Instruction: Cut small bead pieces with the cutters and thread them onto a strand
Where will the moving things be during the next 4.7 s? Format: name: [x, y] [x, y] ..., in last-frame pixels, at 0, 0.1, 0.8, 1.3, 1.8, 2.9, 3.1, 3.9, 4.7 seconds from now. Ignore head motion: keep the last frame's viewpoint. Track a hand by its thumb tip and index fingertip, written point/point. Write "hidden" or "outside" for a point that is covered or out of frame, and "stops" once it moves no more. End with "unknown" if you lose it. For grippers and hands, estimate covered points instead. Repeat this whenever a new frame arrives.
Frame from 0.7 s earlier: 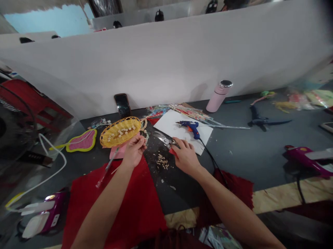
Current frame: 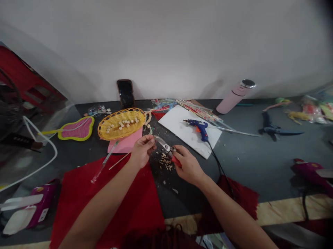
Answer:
left hand: [155, 140]/[153, 138] [156, 140]/[155, 138] [155, 140]/[156, 139] [157, 141]/[157, 140] [156, 141]/[158, 141] [156, 143]/[157, 145] stops

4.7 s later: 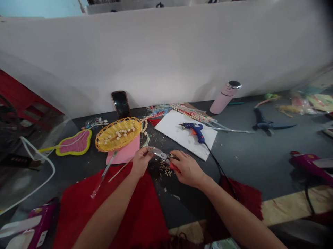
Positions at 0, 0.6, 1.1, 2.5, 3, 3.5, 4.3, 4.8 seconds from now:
red-handled metal cutters: [164, 157] [164, 157] [166, 157] [170, 156] [172, 147] [166, 153] stops
left hand: [154, 152]/[155, 152] [154, 151]/[155, 151] [153, 149]/[155, 147] [154, 150]/[156, 152] [148, 145]/[147, 144] [148, 145]/[146, 142] [151, 146]/[151, 146] [152, 146]/[151, 145]
right hand: [175, 167]/[170, 164] [175, 167]/[171, 166] [177, 164]/[172, 161] [177, 161]/[176, 161] [183, 160]/[175, 153] [177, 164]/[170, 158] [175, 164]/[169, 159] [174, 165]/[168, 160]

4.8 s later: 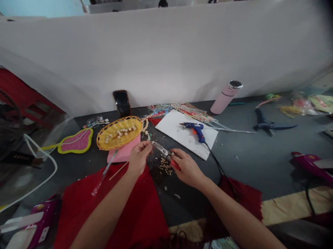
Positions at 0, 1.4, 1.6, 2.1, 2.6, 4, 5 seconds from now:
left hand: [152, 145]/[152, 144] [153, 146]/[154, 148] [153, 146]/[154, 148] [154, 147]/[154, 149] stops
right hand: [174, 164]/[169, 159] [174, 164]/[171, 162] [174, 164]/[171, 162] [174, 165]/[171, 163] [174, 167]/[172, 166] stops

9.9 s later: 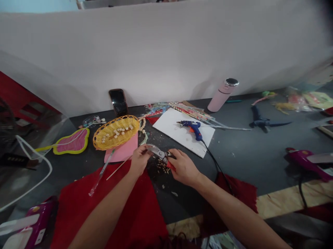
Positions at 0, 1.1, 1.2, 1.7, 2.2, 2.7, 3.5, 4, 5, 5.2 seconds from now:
left hand: [153, 151]/[154, 149] [153, 151]/[154, 150] [153, 151]/[154, 150] [153, 151]/[154, 149] [153, 152]/[155, 150] [153, 152]/[154, 150] [153, 153]/[155, 150] [153, 153]/[155, 150] [148, 144]/[149, 142] [154, 148]/[157, 146]
right hand: [172, 166]/[168, 163] [172, 165]/[168, 162] [171, 165]/[168, 162] [172, 164]/[167, 160] [172, 165]/[168, 162] [173, 164]/[168, 159] [172, 166]/[168, 163] [172, 164]/[168, 160] [177, 161]/[171, 158] [176, 159]/[172, 158]

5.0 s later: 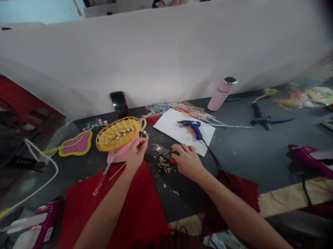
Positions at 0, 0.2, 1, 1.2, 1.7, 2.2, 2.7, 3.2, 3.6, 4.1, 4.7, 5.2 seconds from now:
red-handled metal cutters: [165, 152] [168, 154] [172, 143] [167, 149] [163, 152] stops
left hand: [149, 144]/[150, 142] [154, 148]/[157, 146] unknown
right hand: [177, 160]/[172, 157] [176, 159]/[172, 158] [180, 156]/[175, 149] [175, 160]/[170, 154] [172, 164]/[167, 159] [172, 164]/[167, 161] [170, 164]/[167, 160] [170, 164]/[167, 161] [171, 163]/[167, 160] [171, 165]/[167, 151] [172, 165]/[167, 152] [174, 163]/[167, 148]

